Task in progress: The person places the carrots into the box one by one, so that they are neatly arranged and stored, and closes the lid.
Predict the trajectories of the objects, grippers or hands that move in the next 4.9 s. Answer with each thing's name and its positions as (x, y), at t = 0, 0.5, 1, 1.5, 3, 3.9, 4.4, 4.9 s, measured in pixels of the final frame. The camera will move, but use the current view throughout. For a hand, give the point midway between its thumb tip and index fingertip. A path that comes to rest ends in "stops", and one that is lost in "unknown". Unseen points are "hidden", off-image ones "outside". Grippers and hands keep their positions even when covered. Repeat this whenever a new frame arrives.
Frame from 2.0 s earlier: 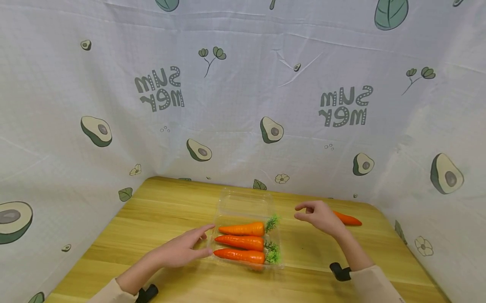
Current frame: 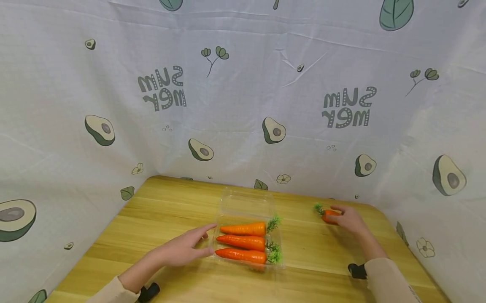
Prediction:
orange carrot with green top: (334, 216) (333, 215) (333, 215) (333, 226) (331, 222) (325, 223) stops
right hand: (340, 213) (339, 215) (337, 215) (338, 218) (348, 235) stops

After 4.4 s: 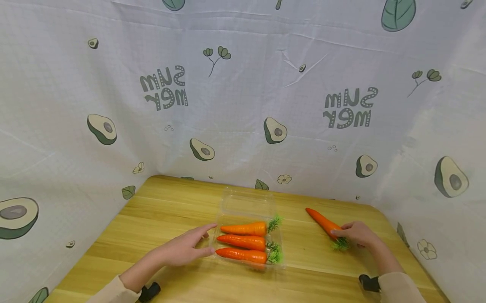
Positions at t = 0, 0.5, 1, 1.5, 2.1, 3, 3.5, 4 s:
orange carrot with green top: (325, 224) (325, 223) (325, 221) (322, 216) (318, 213) (309, 210) (299, 208) (289, 209)
right hand: (347, 233) (348, 232) (347, 229) (345, 224) (341, 221) (329, 219) (320, 217) (309, 217)

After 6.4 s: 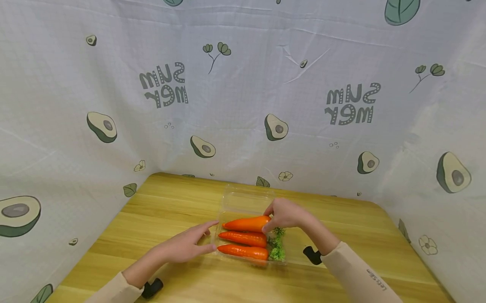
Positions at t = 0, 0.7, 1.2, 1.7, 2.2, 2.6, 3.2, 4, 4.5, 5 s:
right hand: (271, 229) (271, 231) (270, 232) (267, 226) (268, 226) (268, 225) (281, 208) (287, 212) stops

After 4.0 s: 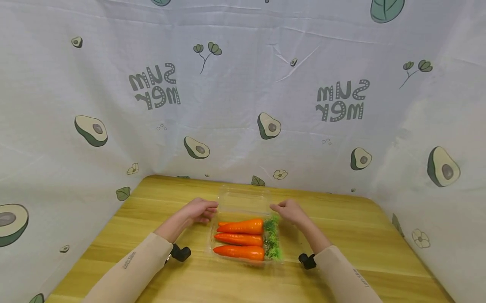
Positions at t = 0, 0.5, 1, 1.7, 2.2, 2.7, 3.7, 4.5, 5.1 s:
left hand: (226, 208) (226, 205) (226, 204) (224, 200) (225, 196) (222, 195) (219, 211) (219, 227) (218, 237)
right hand: (282, 210) (280, 212) (282, 213) (283, 208) (287, 203) (289, 199) (288, 215) (288, 228) (286, 237)

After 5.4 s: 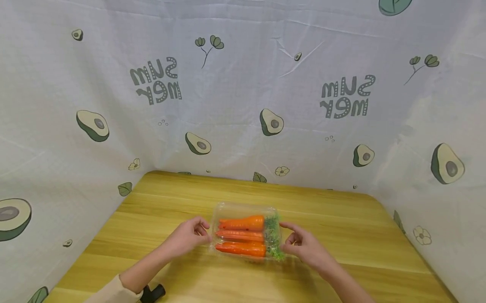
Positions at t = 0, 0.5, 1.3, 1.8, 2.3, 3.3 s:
left hand: (219, 237) (219, 250) (220, 253) stops
right hand: (289, 236) (291, 255) (294, 258) (293, 262) (293, 260) (296, 256)

